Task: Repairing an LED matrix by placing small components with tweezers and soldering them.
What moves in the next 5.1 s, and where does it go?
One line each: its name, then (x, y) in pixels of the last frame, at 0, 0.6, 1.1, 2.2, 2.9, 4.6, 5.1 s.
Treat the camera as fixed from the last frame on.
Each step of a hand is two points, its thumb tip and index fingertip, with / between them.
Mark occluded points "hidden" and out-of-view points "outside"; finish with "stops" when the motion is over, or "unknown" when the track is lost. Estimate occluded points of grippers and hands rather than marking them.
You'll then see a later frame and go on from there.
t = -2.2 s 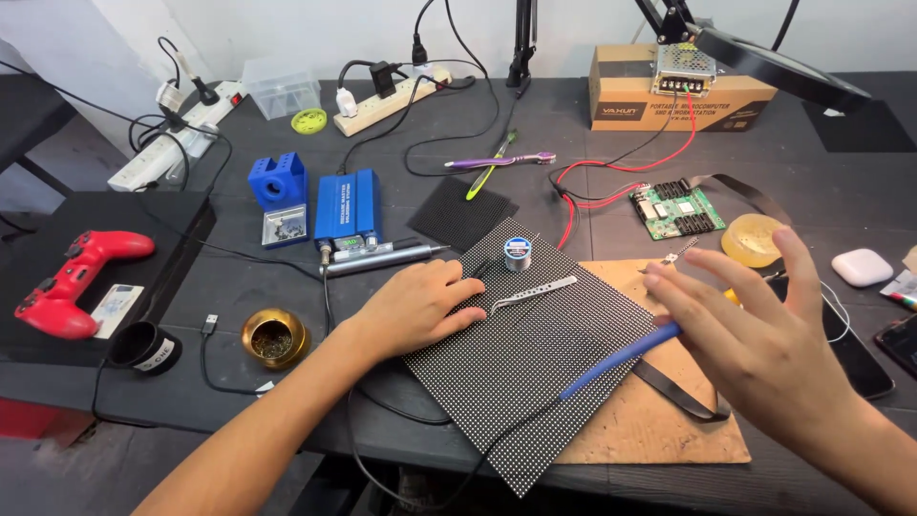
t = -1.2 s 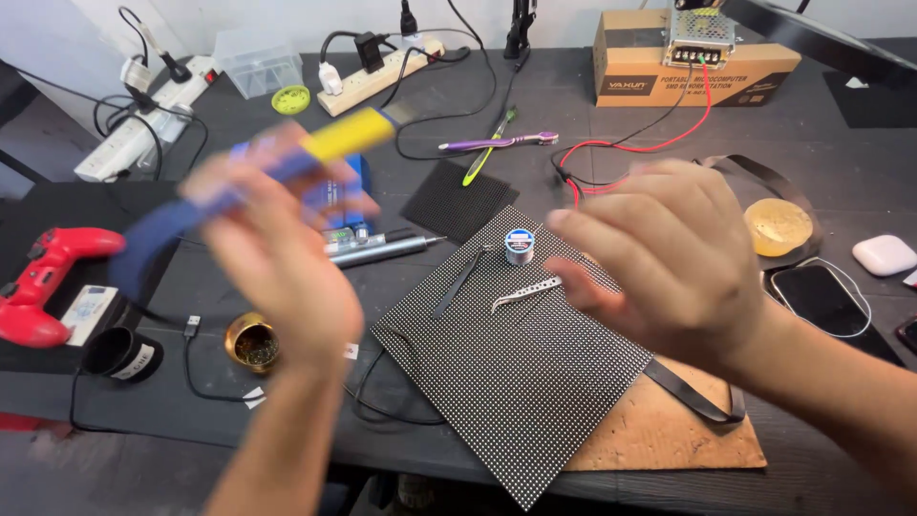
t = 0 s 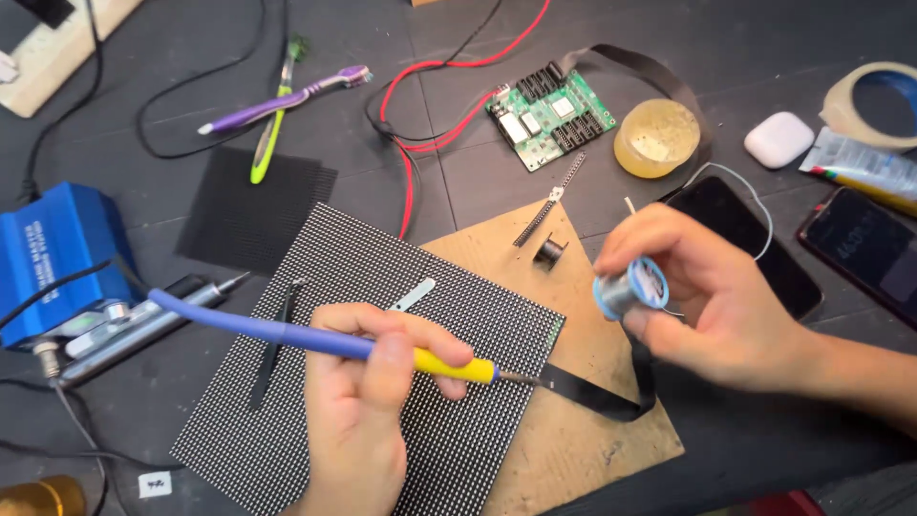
blue and yellow soldering iron: (401, 355) (440, 340) (478, 366) (488, 381) (487, 377) (503, 391) (486, 382)
blue solder wire spool: (630, 290) (630, 346) (638, 347) (627, 334) (642, 358) (632, 367) (642, 387)
left hand: (397, 339)/(389, 338) (424, 346)/(418, 337) (433, 380)/(445, 377) (466, 391)/(499, 384) (453, 385)/(488, 370) (488, 414)/(498, 387) (454, 407)/(460, 396)
right hand: (627, 312)/(613, 271) (613, 345)/(598, 322) (598, 345)/(594, 334) (586, 327)/(581, 311) (596, 356)/(595, 346) (596, 366)/(593, 342) outside

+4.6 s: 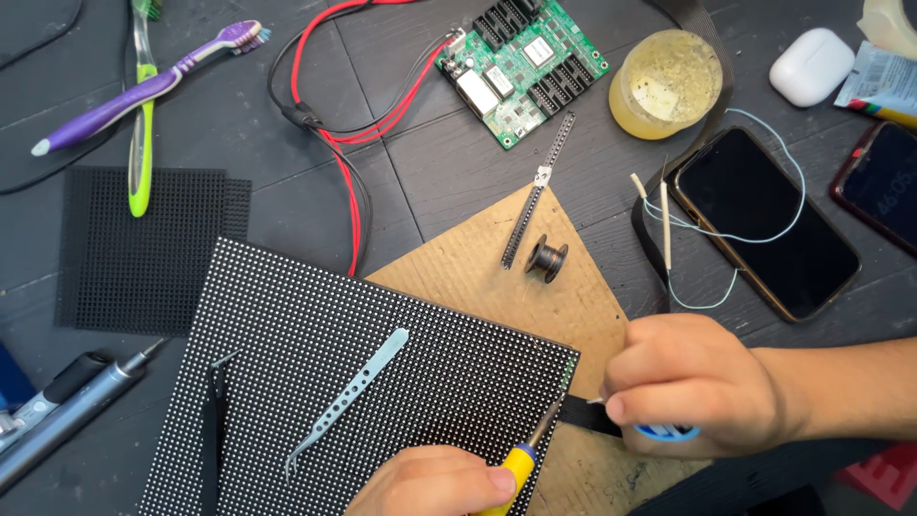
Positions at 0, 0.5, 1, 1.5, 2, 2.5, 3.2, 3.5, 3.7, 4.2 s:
blue and yellow soldering iron: (507, 479) (487, 496) (473, 484) (495, 498) (497, 487) (516, 461) (521, 457) stops
blue solder wire spool: (666, 429) (683, 458) (701, 490) outside (674, 407) (642, 395) (646, 389) stops
left hand: (493, 515)/(501, 476) outside outside/(462, 471) outside outside/(472, 512) (489, 493)/(500, 466) stops
right hand: (620, 432)/(617, 411) (865, 459)/(851, 484) outside outside/(660, 492) (650, 408)/(621, 383) (639, 423)/(629, 378) (635, 420)/(620, 385) stops

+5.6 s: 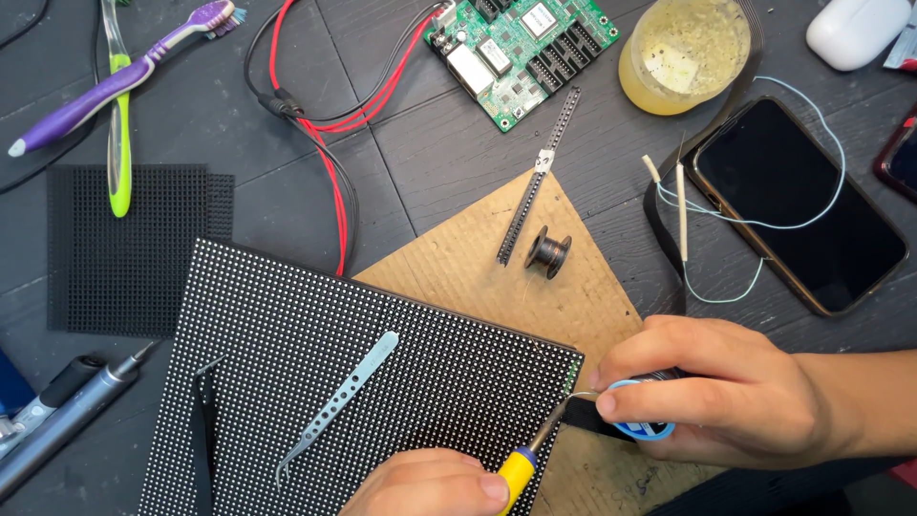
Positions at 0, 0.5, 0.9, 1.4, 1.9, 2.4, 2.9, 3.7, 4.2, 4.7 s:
blue solder wire spool: (642, 409) (649, 410) (661, 408) stops
left hand: outside/(493, 490) outside/(496, 492) outside/(491, 491) outside/(492, 489) stops
right hand: (637, 440)/(611, 404) (643, 441)/(621, 407) (647, 434)/(631, 409) (654, 435)/(627, 404) (654, 429)/(622, 399) stops

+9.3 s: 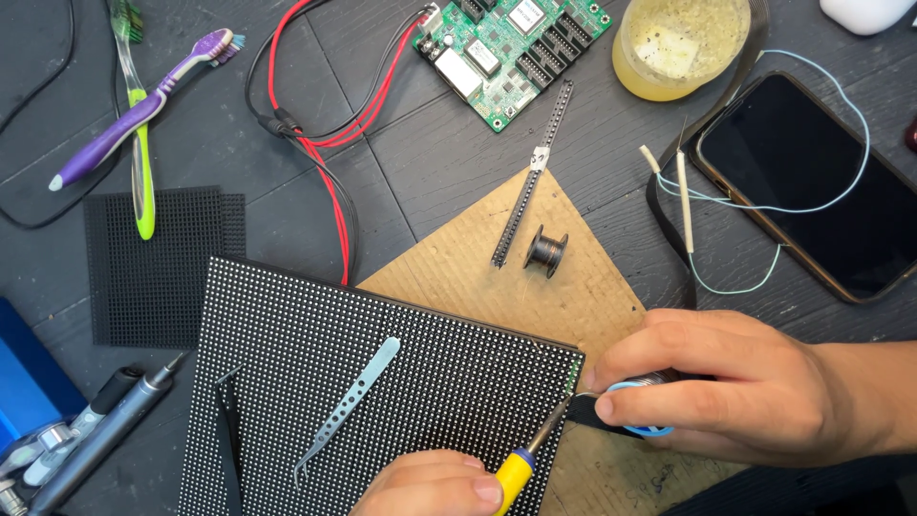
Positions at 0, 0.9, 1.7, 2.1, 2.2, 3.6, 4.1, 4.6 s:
blue and yellow soldering iron: (512, 477) (509, 478) (514, 474) (514, 475) (514, 475) (506, 486) (503, 489) (487, 511)
left hand: outside/(483, 497) outside/(480, 498) outside/(482, 497) outside/(484, 497) outside/(483, 498) outside/(481, 509) outside/(476, 511) outside

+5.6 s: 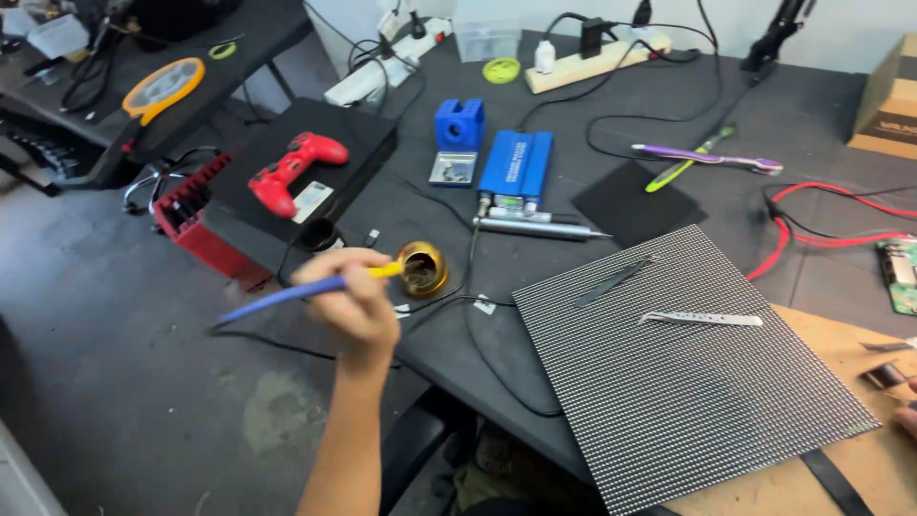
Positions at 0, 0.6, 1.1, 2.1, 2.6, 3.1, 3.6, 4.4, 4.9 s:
blue and yellow soldering iron: (351, 278) (361, 288) (360, 274) (351, 280) (323, 296) (707, 467) outside outside hidden
black tweezers: (616, 281) (616, 281) (616, 281) (616, 281) (616, 281) (616, 281) (616, 281) (648, 285) (658, 278)
round brass tip cleaner pot: (421, 268) (421, 268) (421, 268) (430, 267) (444, 253) stops
left hand: (351, 262)/(356, 259) (372, 283)/(379, 275) (367, 273)/(383, 273) (358, 274)/(371, 269) (303, 301)/(313, 294) outside/(678, 486) (433, 354)/(463, 298) (675, 302)/(654, 293) (679, 284)/(689, 270)

